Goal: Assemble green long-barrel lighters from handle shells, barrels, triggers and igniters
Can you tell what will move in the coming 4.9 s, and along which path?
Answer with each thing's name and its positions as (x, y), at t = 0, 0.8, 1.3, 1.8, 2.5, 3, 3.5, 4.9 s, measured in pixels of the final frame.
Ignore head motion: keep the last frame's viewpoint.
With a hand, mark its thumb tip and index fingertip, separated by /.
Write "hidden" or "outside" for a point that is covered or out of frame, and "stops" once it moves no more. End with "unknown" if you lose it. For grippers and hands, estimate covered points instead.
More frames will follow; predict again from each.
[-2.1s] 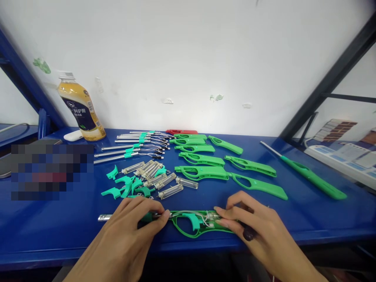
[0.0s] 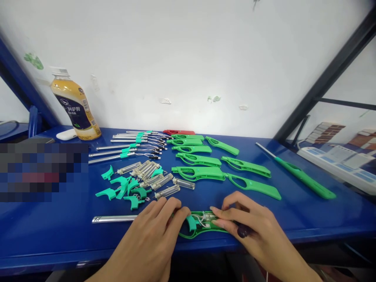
green handle shell cover: (255, 186) (255, 186) (255, 186) (255, 186) (255, 186) (255, 186) (255, 186) (273, 188)
small red-handled screwdriver: (242, 230) (268, 220) (269, 218) (198, 188) (201, 189) (202, 182) (203, 185) hidden
clear plastic fuel tank: (167, 191) (167, 191) (167, 191) (165, 194) (169, 196) (174, 184) (176, 186) (177, 195)
left hand: (164, 237)/(190, 212) (127, 189)/(133, 165) (135, 188)/(148, 182) (138, 186)/(149, 185) (142, 190)/(151, 189) (141, 191)/(151, 190) (144, 193)/(153, 189) (137, 190)/(143, 187)
right hand: (218, 221)/(214, 221) (257, 208)/(285, 190) (241, 192)/(222, 184) (175, 194)/(179, 192) (181, 195)/(180, 193) (182, 185)/(180, 182) (180, 192)/(181, 186) (293, 204)/(283, 187)

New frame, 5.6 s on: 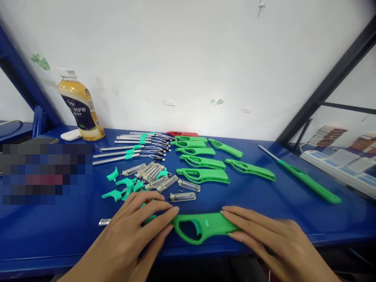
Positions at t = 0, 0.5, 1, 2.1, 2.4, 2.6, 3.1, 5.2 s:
green long-barrel lighter body: (189, 225) (190, 225) (191, 225) (191, 225) (192, 227) (193, 229) (194, 239) (202, 253)
green handle shell cover: (207, 225) (208, 224) (208, 225) (208, 226) (208, 228) (210, 230) (213, 242) (227, 260)
left hand: (163, 220)/(181, 210) (166, 218)/(183, 214) (166, 218)/(186, 217) (142, 229)/(159, 219) (150, 225)/(167, 220) (153, 225)/(172, 216) (139, 239)/(178, 218) (167, 244)/(171, 236)
right hand: (242, 233)/(223, 217) (240, 233)/(222, 218) (234, 232)/(218, 218) (232, 238)/(220, 222) (229, 236)/(221, 224) (225, 238)/(217, 213) (220, 259)/(218, 228) (237, 272)/(225, 228)

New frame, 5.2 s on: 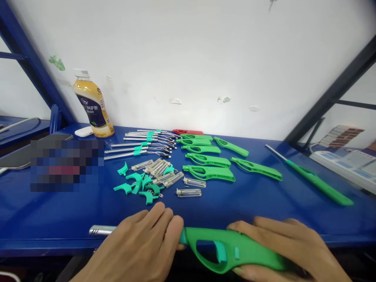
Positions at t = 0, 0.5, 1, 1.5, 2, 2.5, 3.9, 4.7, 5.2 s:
green long-barrel lighter body: (207, 245) (204, 254) (204, 252) (192, 232) (189, 230) (187, 223) (179, 217) stops
green handle shell cover: (232, 250) (229, 257) (228, 257) (211, 233) (208, 229) (203, 224) (195, 219) stops
left hand: (176, 232)/(178, 227) (161, 261)/(181, 237) (174, 239)/(180, 236) (165, 235)/(179, 219) (165, 233)/(178, 215) (163, 225)/(182, 207) (151, 226)/(178, 205) (158, 233)/(187, 215) (159, 230)/(187, 213)

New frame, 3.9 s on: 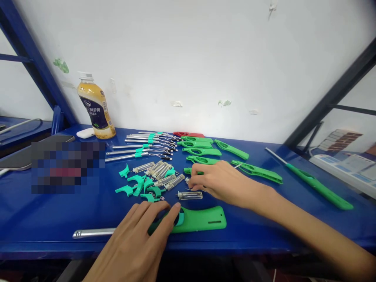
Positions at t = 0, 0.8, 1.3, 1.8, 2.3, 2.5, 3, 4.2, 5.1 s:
small red-handled screwdriver: hidden hidden hidden hidden hidden hidden (240, 193) (260, 205) hidden
tiny metal screw: hidden hidden (217, 204) (222, 211) (220, 212) (220, 212) (211, 208) (225, 207) (221, 215)
left hand: (153, 229)/(180, 208) (160, 236)/(189, 218) (161, 234)/(189, 216) (162, 235)/(191, 217) stops
right hand: (197, 184)/(194, 190) (198, 181)/(194, 186) (225, 195)/(223, 206) (235, 204)/(229, 218) (227, 206)/(225, 208) (263, 170)/(252, 213) (208, 207)/(212, 204) (224, 203)/(224, 208) (228, 218)/(220, 215)

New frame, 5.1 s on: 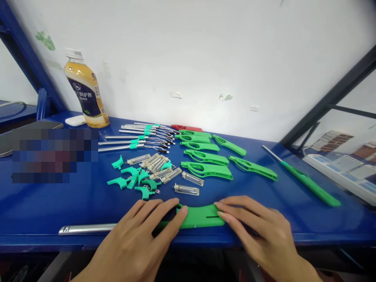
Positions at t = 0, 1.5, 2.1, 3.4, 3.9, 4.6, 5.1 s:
small red-handled screwdriver: hidden (282, 202) (238, 196) hidden hidden (296, 187) (296, 186)
right hand: (224, 212)/(216, 209) outside/(303, 214) (278, 152)/(275, 203) outside/(148, 270) outside (302, 200)/(294, 200) (305, 186)/(298, 184)

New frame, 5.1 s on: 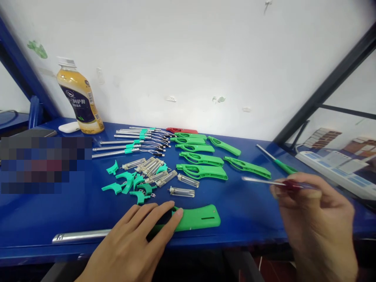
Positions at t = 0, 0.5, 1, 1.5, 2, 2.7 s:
small red-handled screwdriver: (284, 184) (255, 188) (243, 191) (233, 189) (232, 194) (232, 193)
right hand: (291, 184)/(286, 182) (277, 188)/(284, 185) (261, 167)/(242, 176) (230, 177)/(226, 160) (233, 186)/(230, 173) (234, 187)/(228, 176)

